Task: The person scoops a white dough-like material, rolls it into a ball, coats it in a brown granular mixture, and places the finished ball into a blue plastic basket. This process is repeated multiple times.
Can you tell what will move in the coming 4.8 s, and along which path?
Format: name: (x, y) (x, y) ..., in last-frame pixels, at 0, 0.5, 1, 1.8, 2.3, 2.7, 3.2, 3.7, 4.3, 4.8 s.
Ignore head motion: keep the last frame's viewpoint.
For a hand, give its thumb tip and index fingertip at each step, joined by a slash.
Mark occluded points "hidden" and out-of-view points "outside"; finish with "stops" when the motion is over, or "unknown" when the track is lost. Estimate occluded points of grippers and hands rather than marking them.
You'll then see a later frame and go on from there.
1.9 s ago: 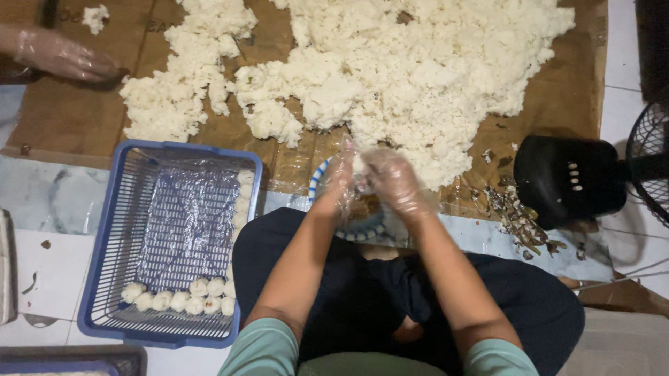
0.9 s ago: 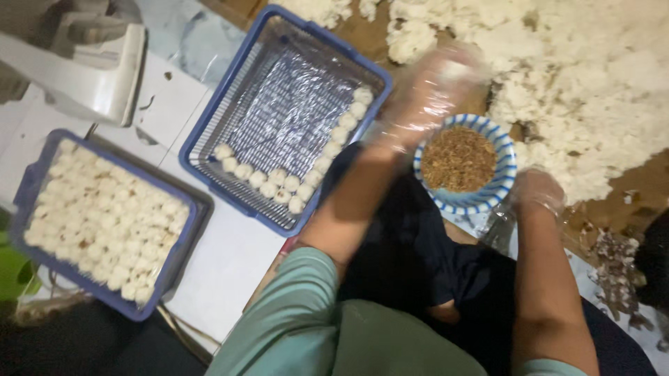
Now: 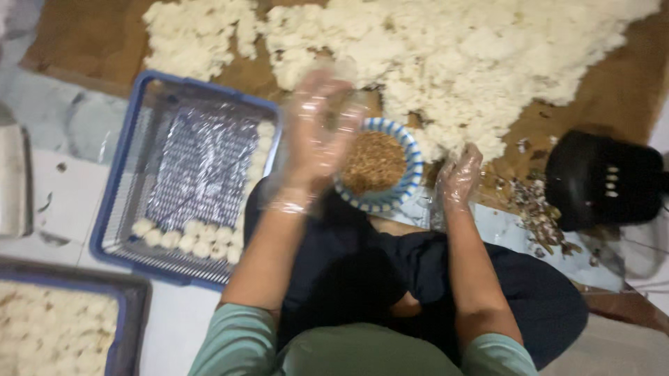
white rice ball: hidden hidden (395, 133) (377, 121) (388, 135) (383, 122) (386, 135) (383, 129) (384, 133) (384, 136)
left hand: (351, 121)/(341, 100) (382, 112)/(382, 111) (389, 106)/(402, 115) (381, 113)/(366, 110) (383, 122)/(394, 119) (370, 106)/(386, 109) (370, 107)/(382, 116) (363, 96)/(384, 110) (378, 106)/(385, 116) (378, 111)/(382, 124)
right hand: (451, 155)/(466, 142) (450, 143)/(456, 129) (405, 145)/(400, 138) (357, 180)/(364, 177) (396, 128)/(397, 121) (402, 140)/(405, 138) (397, 137)/(394, 127) (402, 135)/(398, 131) (370, 142)/(378, 120) (386, 116)/(378, 125)

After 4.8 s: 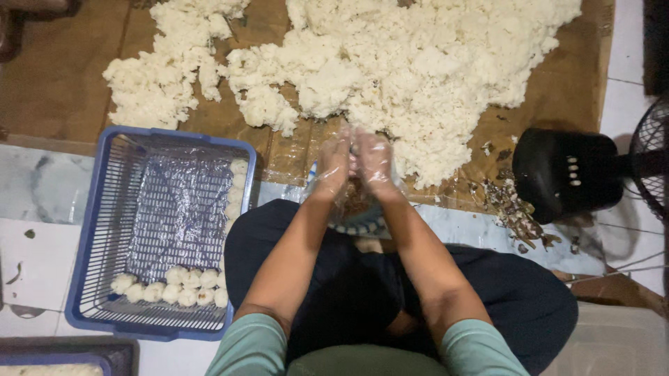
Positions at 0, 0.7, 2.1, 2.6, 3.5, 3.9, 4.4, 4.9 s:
white rice ball: (353, 157) hidden hidden (158, 270) stops
left hand: (346, 134)/(352, 145) (343, 139)/(349, 142) (178, 260)/(175, 263) (361, 145)/(346, 127) (355, 136)/(350, 130) (361, 132)/(359, 130) (339, 124)/(366, 133) (351, 133)/(352, 126)
right hand: (353, 137)/(348, 147) (343, 157)/(342, 154) (429, 174)/(442, 169) (425, 171)/(432, 170) (435, 133)/(436, 126) (411, 156)/(417, 146) (352, 157)/(351, 141) (345, 198)/(348, 177)

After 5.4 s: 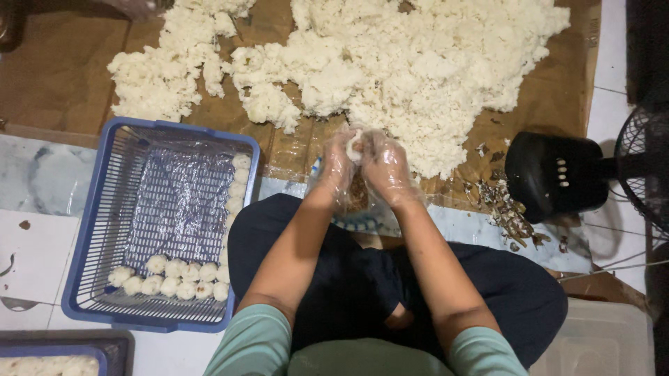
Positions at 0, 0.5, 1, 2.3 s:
white rice ball: (354, 145) (357, 144) (351, 145) (354, 160)
left hand: (351, 128)/(362, 124) (337, 124)/(359, 126) (343, 135)/(349, 125) (335, 131)/(351, 149)
right hand: (364, 146)/(365, 142) (366, 148)/(370, 137) (368, 165)/(369, 166) (359, 157)/(355, 153)

